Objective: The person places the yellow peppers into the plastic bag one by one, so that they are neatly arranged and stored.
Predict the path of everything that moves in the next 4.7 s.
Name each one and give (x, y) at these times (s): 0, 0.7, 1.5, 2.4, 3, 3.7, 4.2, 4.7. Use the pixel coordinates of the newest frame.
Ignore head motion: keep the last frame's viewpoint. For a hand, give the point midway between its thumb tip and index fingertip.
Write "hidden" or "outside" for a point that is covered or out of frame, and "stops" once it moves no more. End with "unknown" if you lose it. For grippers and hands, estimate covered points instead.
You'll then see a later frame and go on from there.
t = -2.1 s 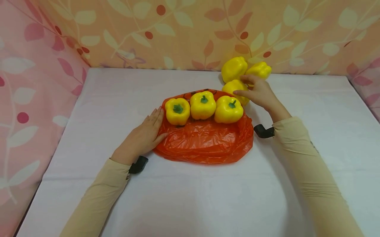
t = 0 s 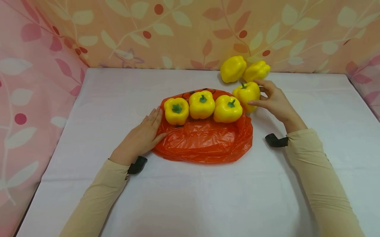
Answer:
yellow bell pepper: (247, 96) (253, 100) (255, 101) (263, 98) (262, 97) (252, 99) (242, 103) (225, 111)
right hand: (251, 90) (261, 95) (263, 96) (273, 95) (276, 96) (266, 98) (254, 103) (237, 110)

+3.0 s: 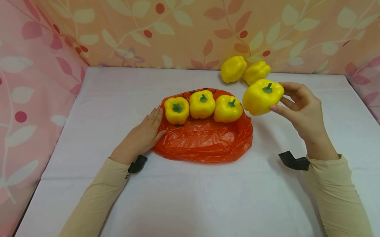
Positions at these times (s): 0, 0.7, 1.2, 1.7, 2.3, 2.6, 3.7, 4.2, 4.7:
yellow bell pepper: (262, 97) (253, 99) (243, 103) (226, 111) (200, 124) (186, 132) (175, 134) stops
right hand: (276, 96) (266, 98) (255, 103) (237, 109) (209, 124) (195, 132) (182, 132) (183, 131) (184, 129)

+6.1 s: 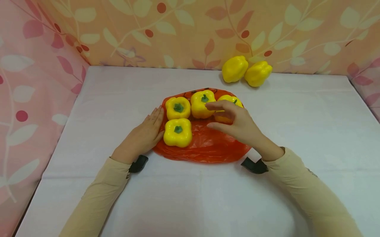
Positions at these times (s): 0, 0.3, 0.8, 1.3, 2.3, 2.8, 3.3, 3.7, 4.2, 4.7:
yellow bell pepper: (258, 74) (258, 74) (258, 74) (258, 74) (258, 75) (250, 86) (242, 87) (239, 87) stops
right hand: (208, 117) (230, 100) (261, 77) (272, 61) (269, 63) (265, 71) (253, 79) (247, 79) (241, 80) (240, 78)

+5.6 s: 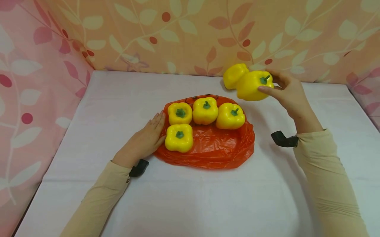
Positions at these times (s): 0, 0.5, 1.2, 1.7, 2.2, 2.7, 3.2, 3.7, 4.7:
yellow bell pepper: (255, 86) (258, 86) (250, 102) (236, 119) (219, 132) (211, 139) (209, 139) (205, 136) (205, 135)
right hand: (261, 78) (266, 79) (258, 96) (241, 114) (222, 128) (211, 137) (211, 138) (207, 135) (212, 132)

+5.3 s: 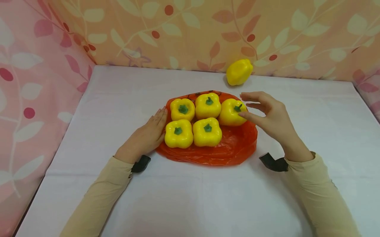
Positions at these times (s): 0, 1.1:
right hand: (241, 105) (253, 65)

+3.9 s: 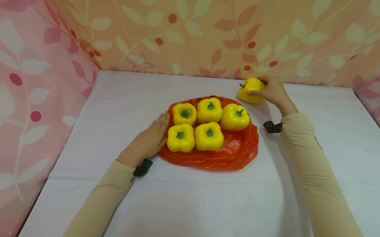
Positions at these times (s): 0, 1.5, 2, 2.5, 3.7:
yellow bell pepper: (252, 91) (267, 110) (256, 122) (241, 132) (235, 139)
right hand: (251, 83) (277, 108) (265, 122) (251, 131) (243, 141)

